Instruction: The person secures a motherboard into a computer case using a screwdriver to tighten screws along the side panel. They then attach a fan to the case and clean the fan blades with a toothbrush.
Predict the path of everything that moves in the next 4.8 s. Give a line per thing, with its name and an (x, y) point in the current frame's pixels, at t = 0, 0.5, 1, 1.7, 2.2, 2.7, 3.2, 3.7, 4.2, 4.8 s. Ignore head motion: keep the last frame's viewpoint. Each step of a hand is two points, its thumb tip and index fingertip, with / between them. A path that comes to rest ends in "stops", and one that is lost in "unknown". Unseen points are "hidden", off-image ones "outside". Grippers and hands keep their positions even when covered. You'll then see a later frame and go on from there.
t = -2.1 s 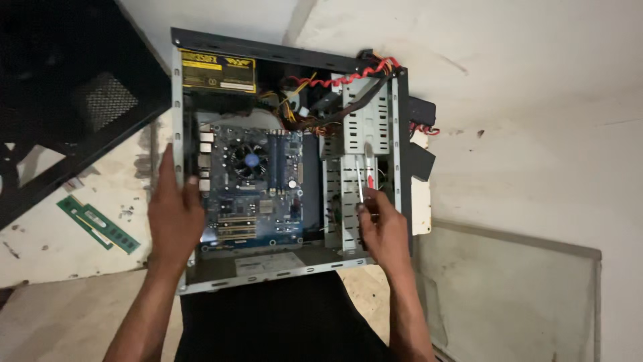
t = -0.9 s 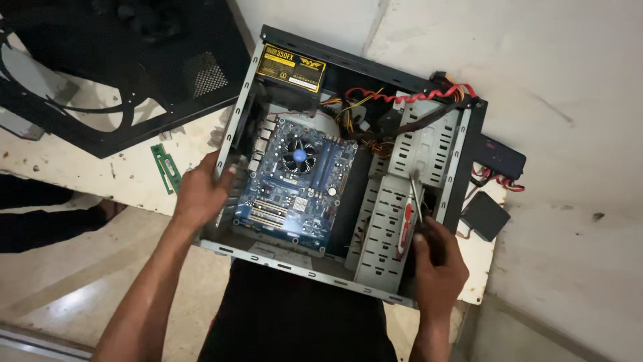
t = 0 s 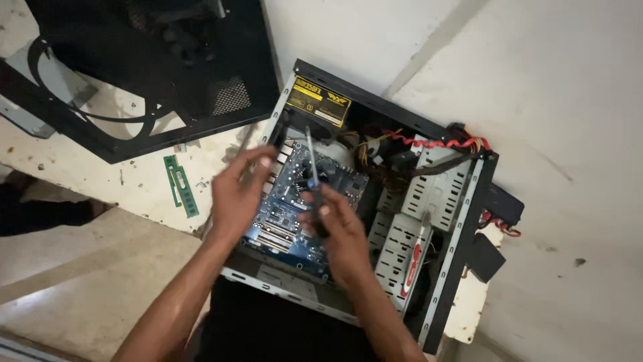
black-handled screwdriver: (315, 183) (163, 116) (204, 113) (217, 105) (214, 101) (206, 99) (217, 112) (225, 111) (214, 111) (226, 104)
left hand: (268, 164)/(272, 148) (159, 121)/(171, 116) (201, 120)/(210, 113) (216, 112)/(220, 111) (214, 107)/(223, 101) (209, 102)/(211, 94) (217, 121)/(222, 113) (216, 125)/(229, 119) (216, 116)/(221, 121) (225, 119)/(238, 103)
right hand: (327, 208)/(321, 184) (255, 152)/(265, 139) (242, 133)/(266, 132) (254, 140)/(269, 138) (253, 140)/(261, 133) (254, 134)/(260, 133) (256, 132)/(257, 130) (254, 135)/(257, 132) (239, 129)/(242, 125) (228, 112)/(234, 111)

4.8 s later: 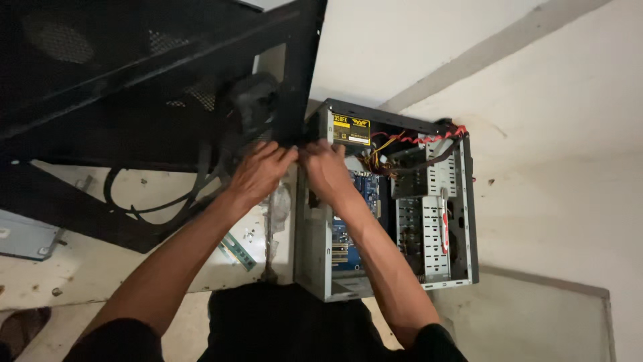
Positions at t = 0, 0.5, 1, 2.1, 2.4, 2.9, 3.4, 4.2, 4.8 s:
black-handled screwdriver: (286, 155) (272, 162) (281, 161) (281, 161) (280, 162) (277, 165) (275, 163) (270, 162) (276, 157)
left hand: (279, 168)/(296, 151) (256, 180)/(255, 177) (275, 167)/(272, 152) (258, 155)/(253, 147) (271, 155)/(257, 140) (262, 157)/(255, 153) (264, 159)/(251, 142) (254, 153)/(252, 163) (265, 159)/(254, 142)
right hand: (301, 162)/(298, 159) (308, 165)/(309, 172) (287, 165)/(284, 157) (281, 165)/(280, 151) (279, 167)/(276, 156) (277, 167)/(276, 159) (278, 168)/(272, 159) (275, 166)/(271, 156) (275, 162)/(274, 150)

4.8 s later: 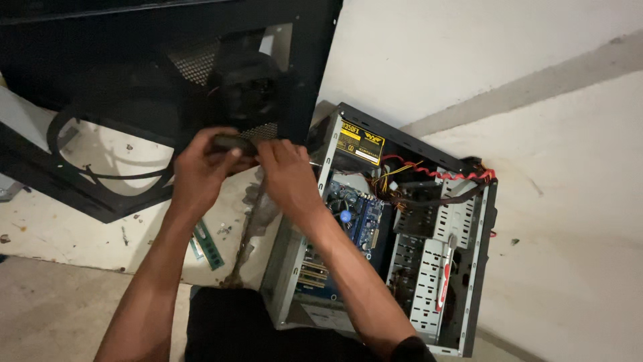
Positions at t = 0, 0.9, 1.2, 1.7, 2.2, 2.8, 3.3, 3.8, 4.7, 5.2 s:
black-handled screwdriver: (258, 151) (265, 159) (267, 147) (264, 157) (245, 180) (375, 241) (347, 246) (233, 209) (246, 195) (249, 202)
left hand: (244, 150)/(236, 128) (242, 150)/(235, 140) (254, 177)/(260, 161) (286, 167)/(283, 164) (294, 179)/(294, 168) (229, 213)/(232, 210) (257, 228)/(260, 208) (195, 199)/(198, 180) (216, 187)/(213, 174) (217, 196)/(214, 185)
right hand: (257, 156)/(259, 142) (267, 159)/(261, 143) (273, 157)/(269, 144) (274, 151)/(262, 135) (285, 184)/(265, 163) (384, 253)/(379, 235) (334, 255)/(339, 228) (279, 238)/(281, 217) (317, 216)/(318, 210) (318, 217)/(320, 210)

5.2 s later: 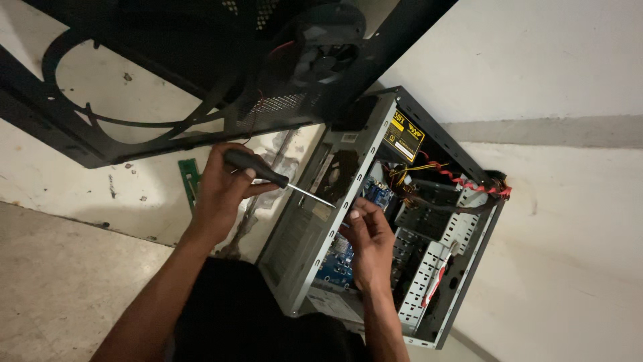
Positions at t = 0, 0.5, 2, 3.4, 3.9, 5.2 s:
left hand: (249, 169)/(244, 154) (264, 171)/(258, 172) (261, 147)/(248, 169) (265, 158)/(255, 170) (266, 163)/(258, 170) (262, 170)/(268, 164)
right hand: (354, 212)/(353, 202) (354, 213)/(354, 203) (260, 186)/(267, 171) (376, 200)/(396, 186) (364, 202)/(364, 189) (364, 206)/(363, 192)

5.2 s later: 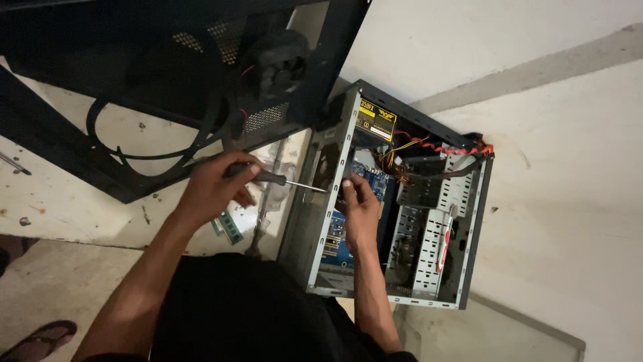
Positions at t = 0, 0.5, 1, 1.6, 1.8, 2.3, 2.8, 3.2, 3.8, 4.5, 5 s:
black-handled screwdriver: (282, 180) (281, 182) (262, 180) (300, 192) (304, 192) (294, 190) (192, 211) (256, 204) (278, 208) (252, 195) (260, 182)
left hand: (254, 169)/(259, 164) (257, 185)/(263, 163) (232, 156)/(237, 160) (330, 194)/(328, 184) (329, 196)/(328, 188) (320, 191)/(321, 181) (235, 200)/(236, 193) (289, 193)/(295, 179) (284, 187)/(292, 177) (219, 176)/(226, 179) (239, 164)/(248, 168)
right hand: (349, 184)/(347, 174) (348, 184)/(349, 174) (345, 184)/(348, 173) (346, 186)/(349, 179) (346, 187)/(350, 179) (346, 186)/(349, 179) (346, 186)/(349, 178) (338, 201)/(345, 180) (344, 206)/(352, 189) (335, 218)/(337, 202) (342, 207)/(341, 194)

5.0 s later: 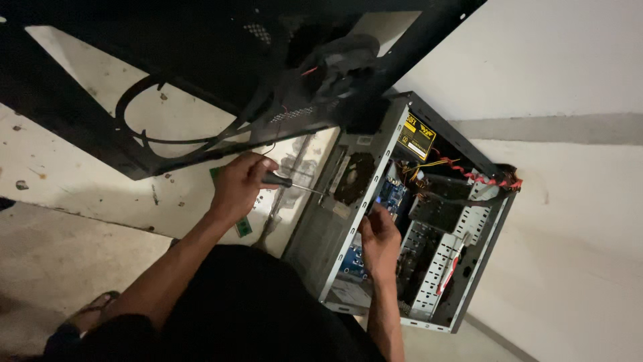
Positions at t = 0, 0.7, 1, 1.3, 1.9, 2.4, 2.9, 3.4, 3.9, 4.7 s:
left hand: (269, 160)/(276, 165) (265, 164)/(276, 168) (271, 168)/(278, 172) (269, 167)/(279, 173) (272, 165)/(280, 172) (271, 162)/(281, 167) (273, 161)/(281, 165) (269, 159)/(281, 164) (269, 167)/(281, 167) (272, 185)/(288, 178)

